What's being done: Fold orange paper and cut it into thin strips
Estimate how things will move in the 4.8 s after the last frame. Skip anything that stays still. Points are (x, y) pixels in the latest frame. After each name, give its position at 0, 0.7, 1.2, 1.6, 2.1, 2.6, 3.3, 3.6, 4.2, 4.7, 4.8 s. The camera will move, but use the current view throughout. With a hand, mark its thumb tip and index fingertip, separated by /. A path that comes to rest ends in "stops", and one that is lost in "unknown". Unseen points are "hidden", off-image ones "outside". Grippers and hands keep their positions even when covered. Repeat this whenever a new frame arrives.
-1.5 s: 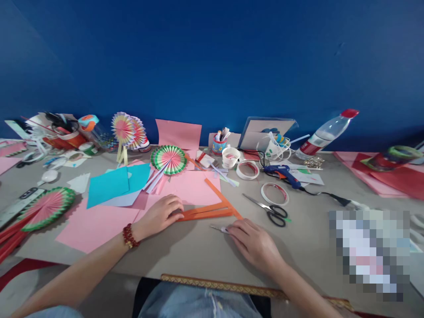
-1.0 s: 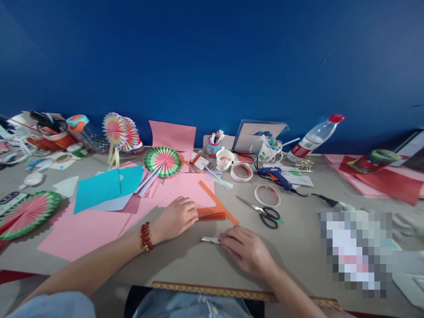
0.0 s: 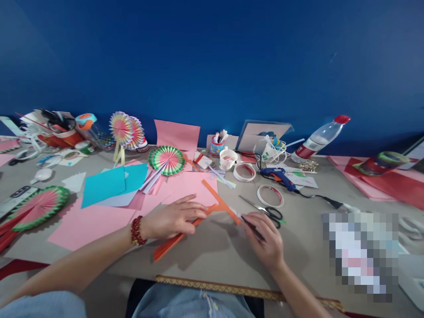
small craft knife: (246, 223) (236, 223) (233, 227) (232, 228) (229, 228) (228, 228) (224, 229) (222, 228) (221, 229) (219, 229) (216, 228)
folded orange paper strip: (178, 238) (202, 225) (202, 226) (205, 226) (190, 224) stops
left hand: (191, 226)/(190, 234) (200, 225)/(206, 224) (201, 225)/(210, 221) (201, 226)/(209, 222) (203, 232)/(217, 223) (208, 253)/(220, 222) stops
right hand: (246, 225)/(243, 220) (239, 225)/(233, 221) (242, 229)/(233, 226) (242, 231)/(233, 228) (239, 232)/(231, 230) (238, 231)/(231, 230) (234, 233)/(228, 232) (232, 233)/(226, 232) (230, 233)/(224, 234) (227, 233)/(221, 234) (226, 232)/(220, 234)

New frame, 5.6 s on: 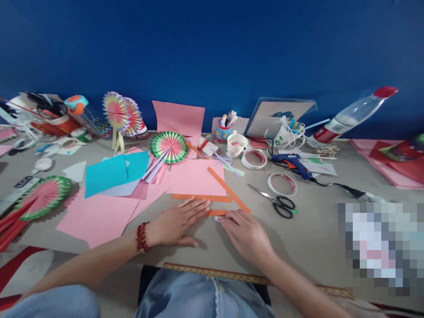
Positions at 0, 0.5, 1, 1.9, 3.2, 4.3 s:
folded orange paper strip: (197, 214) (197, 213) (198, 214) hidden (207, 212) (224, 209)
right hand: (226, 222)/(221, 224) (223, 223)/(217, 224) (219, 222)/(215, 222) (231, 222)/(224, 222) (219, 221)/(215, 223) (234, 220)/(226, 221)

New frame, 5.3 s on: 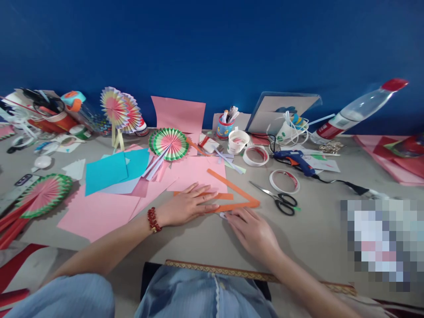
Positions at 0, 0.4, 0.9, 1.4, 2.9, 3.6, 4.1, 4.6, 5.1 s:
small craft knife: (223, 215) (222, 218) (214, 215) (215, 216) (207, 217) (205, 217) (220, 237) (261, 217) (266, 216)
thin orange paper strip: hidden hidden hidden hidden hidden hidden hidden (224, 190) (210, 185)
left hand: (203, 211)/(220, 207) (203, 211)/(219, 207) (203, 211)/(219, 207) (200, 209)/(216, 202) (194, 210)/(213, 211) (193, 209)/(213, 211) (199, 215)/(207, 204) (199, 193)/(198, 195) (216, 209)/(211, 207)
right hand: (234, 220)/(226, 220) (230, 220)/(224, 221) (223, 219)/(217, 220) (221, 219)/(216, 222) (216, 220)/(210, 221) (214, 220)/(209, 221) (231, 240)/(223, 239) (269, 223)/(263, 216) (271, 221)/(266, 214)

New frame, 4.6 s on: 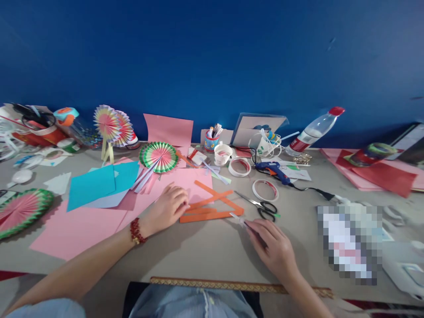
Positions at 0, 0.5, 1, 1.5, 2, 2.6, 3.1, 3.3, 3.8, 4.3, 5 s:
small craft knife: (245, 224) (249, 223) (251, 222) (248, 222) (240, 225) (234, 227) (227, 227) (225, 227) (225, 226) (222, 229) (217, 229)
folded orange paper strip: (212, 216) (212, 215) (221, 231) (188, 246) (202, 226) (191, 225) (188, 224) stops
thin orange paper strip: (211, 200) (197, 195) stops
left hand: (187, 203)/(186, 206) (203, 219)/(199, 217) (193, 218)/(195, 221) (197, 217)/(198, 222) (196, 222)/(200, 228) (203, 226)/(206, 223) (205, 228)/(208, 220) (209, 253)/(218, 220) (209, 262)/(218, 220) unknown
right hand: (252, 231)/(246, 224) (254, 228)/(249, 221) (256, 228)/(250, 222) (254, 228)/(248, 222) (246, 229)/(239, 223) (241, 227)/(233, 224) (236, 229)/(228, 229) (235, 230)/(228, 229) (235, 230)/(228, 229) (232, 233)/(226, 233) (226, 232)/(220, 233)

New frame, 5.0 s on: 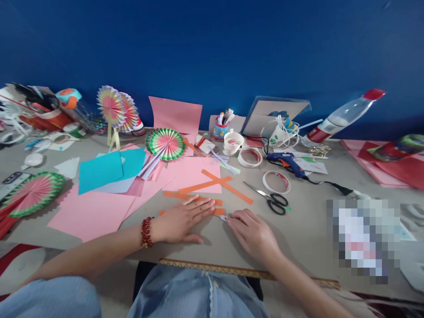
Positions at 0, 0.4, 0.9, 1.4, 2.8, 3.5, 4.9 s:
small craft knife: (225, 218) (224, 220) (213, 219) (213, 219) (199, 218) (204, 218) (224, 216)
folded orange paper strip: (193, 213) (193, 213) (192, 213) (196, 213) (195, 212) (207, 212) (223, 208)
left hand: (205, 244)/(218, 208) (204, 247)/(216, 209) (204, 249)/(216, 209) (192, 245)/(205, 208) (183, 246)/(196, 209) (193, 250)/(205, 209) (203, 211)/(219, 207)
right hand: (233, 222)/(226, 223) (232, 224)/(226, 225) (223, 224)/(216, 224) (221, 223)/(215, 223) (207, 224)/(202, 220) (212, 223)/(207, 221) (235, 221)/(227, 220)

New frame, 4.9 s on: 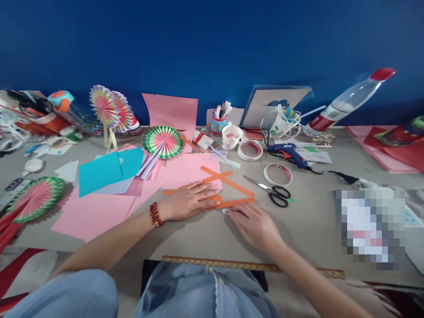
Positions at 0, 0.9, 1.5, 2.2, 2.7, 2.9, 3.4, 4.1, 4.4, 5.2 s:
small craft knife: (226, 211) (221, 211) (219, 211) (217, 211) (217, 212) (214, 211) (211, 212) (208, 214) (206, 214) (203, 214)
left hand: (204, 207)/(221, 203) (205, 208)/(221, 200) (205, 207)/(221, 202) (198, 205)/(213, 205) (199, 209)/(212, 206) stops
right hand: (237, 216)/(230, 216) (231, 214)/(223, 213) (229, 215)/(222, 216) (225, 214)/(220, 216) (225, 215)/(219, 216) (224, 215)/(217, 216) (219, 216)/(213, 217) (216, 216)/(210, 218) (214, 217)/(208, 218) (212, 218)/(206, 218)

